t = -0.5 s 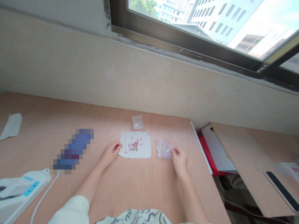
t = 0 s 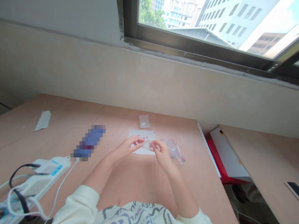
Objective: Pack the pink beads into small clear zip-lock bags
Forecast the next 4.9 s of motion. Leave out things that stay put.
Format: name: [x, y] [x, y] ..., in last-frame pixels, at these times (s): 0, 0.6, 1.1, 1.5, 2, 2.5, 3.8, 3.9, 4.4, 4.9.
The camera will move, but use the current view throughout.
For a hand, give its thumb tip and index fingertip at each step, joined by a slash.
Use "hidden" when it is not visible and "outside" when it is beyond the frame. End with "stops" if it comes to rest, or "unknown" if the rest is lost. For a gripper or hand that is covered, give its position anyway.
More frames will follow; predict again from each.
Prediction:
small clear zip-lock bag: [147, 145] [141, 144] [142, 143] [142, 143] [140, 145] [133, 144] [138, 142] stops
left hand: [141, 144]/[144, 143] [143, 143]/[141, 146] [142, 141]/[140, 144] [140, 140]/[139, 143] [134, 141]/[135, 142] [127, 142]/[125, 144] [136, 138]/[132, 143] [134, 134]/[133, 142] [138, 138]/[134, 141] [139, 136]/[137, 139]
right hand: [154, 143]/[150, 144] [143, 141]/[143, 145] [145, 143]/[144, 147] [145, 143]/[146, 144] [143, 142]/[143, 141] [140, 144]/[141, 146] [143, 143]/[144, 146] stops

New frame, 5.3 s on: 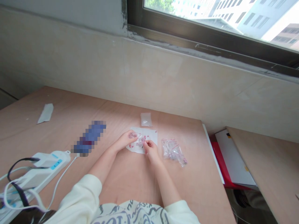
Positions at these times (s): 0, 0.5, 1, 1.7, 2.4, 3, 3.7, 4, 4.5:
small clear zip-lock bag: [139, 141] [139, 146] [138, 145] [140, 149] [138, 141] [145, 117] stops
small clear zip-lock bag: hidden hidden hidden hidden hidden hidden hidden [171, 150] [182, 151]
left hand: [139, 138]/[137, 137] [140, 137]/[138, 138] [136, 136]/[135, 139] [141, 141]/[140, 145] [132, 131]/[132, 134] [126, 138]/[128, 140] stops
right hand: [144, 142]/[145, 144] [148, 138]/[147, 137] [146, 140]/[146, 143] [141, 141]/[143, 144] [139, 143]/[140, 147] [149, 118]/[148, 118] [168, 137]/[171, 134] [176, 154]/[175, 152] [191, 152]/[187, 150]

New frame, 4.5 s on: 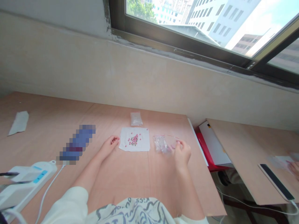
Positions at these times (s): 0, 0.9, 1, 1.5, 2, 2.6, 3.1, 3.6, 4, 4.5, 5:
small clear zip-lock bag: [171, 143] [132, 142] [132, 142] [133, 141] [129, 146] [123, 144] [126, 141] [127, 140] [130, 139] [129, 140] [133, 142]
left hand: [119, 140]/[119, 140] [133, 146]/[128, 149] [133, 147]/[128, 149] [131, 141]/[126, 145] [124, 145]/[124, 150] [117, 144]/[115, 150] [122, 140]/[116, 145] [123, 135]/[123, 142] [128, 137]/[123, 141] [128, 139]/[124, 141] [124, 142]/[126, 140]
right hand: [179, 142]/[176, 141] [133, 143]/[133, 147] [132, 144]/[132, 148] [136, 143]/[137, 145] [133, 141]/[133, 142] [130, 143]/[132, 146] [132, 142]/[133, 146] [132, 142]/[133, 145] [132, 142]/[133, 145] [133, 141]/[134, 144] [140, 138]/[138, 138]

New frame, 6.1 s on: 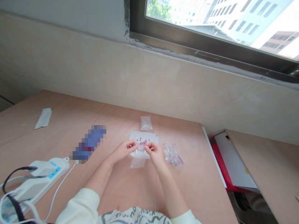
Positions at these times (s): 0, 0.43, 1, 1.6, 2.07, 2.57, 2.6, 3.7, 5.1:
small clear zip-lock bag: [139, 157] [141, 157] [140, 155] [142, 153] [140, 145] [144, 121] [145, 121] [146, 123] [146, 123]
small clear zip-lock bag: hidden hidden hidden hidden hidden hidden hidden [170, 155] [146, 150]
left hand: [139, 145]/[137, 149] [140, 146]/[139, 150] [142, 145]/[139, 151] [139, 144]/[138, 150] [135, 138]/[134, 143] [126, 141]/[127, 145] [126, 141]/[127, 145] [126, 142]/[128, 144] [142, 152]/[142, 154]
right hand: [145, 146]/[146, 148] [146, 145]/[146, 147] [143, 144]/[143, 146] [144, 142]/[145, 146] [142, 143]/[143, 147] [149, 119]/[149, 119] [149, 119]/[149, 119] [174, 158]/[172, 157] [153, 147]/[149, 146]

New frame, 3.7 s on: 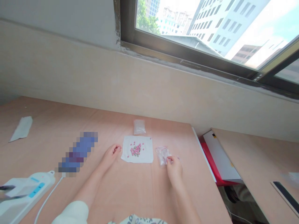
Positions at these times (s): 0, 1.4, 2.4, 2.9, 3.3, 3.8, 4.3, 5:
small clear zip-lock bag: [164, 157] [140, 154] [136, 152] [136, 149] [140, 147] [129, 152] [127, 150] [131, 150]
left hand: [120, 147]/[121, 149] [136, 155]/[137, 158] [137, 156]/[130, 156] [134, 146]/[129, 151] [133, 150]/[132, 153] [122, 152]/[121, 157] [119, 152]/[118, 155] [125, 145]/[121, 152]
right hand: [168, 159]/[166, 158] [147, 150]/[144, 149] [136, 151]/[135, 155] [142, 150]/[142, 154] [143, 151]/[139, 146] [138, 149]/[139, 149] [135, 152]/[135, 155] [136, 151]/[137, 155]

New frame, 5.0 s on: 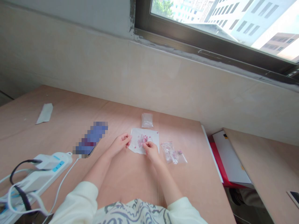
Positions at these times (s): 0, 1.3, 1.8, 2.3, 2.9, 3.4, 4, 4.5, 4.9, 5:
small clear zip-lock bag: [139, 141] [143, 145] [142, 154] [143, 153] [143, 141] [147, 119] stops
small clear zip-lock bag: hidden hidden hidden hidden hidden hidden hidden [170, 151] [177, 156] [179, 156]
left hand: [133, 137]/[130, 142] [140, 139]/[139, 142] [143, 142]/[140, 148] [146, 142]/[144, 148] [136, 135]/[136, 138] [130, 140]/[129, 145] stops
right hand: [143, 143]/[144, 147] [149, 142]/[150, 144] [146, 141]/[147, 144] [147, 141]/[147, 145] [146, 139]/[147, 144] [150, 117]/[150, 117] [167, 148]/[170, 144] [171, 152]/[170, 151] [178, 158]/[174, 156] [181, 157]/[177, 155]

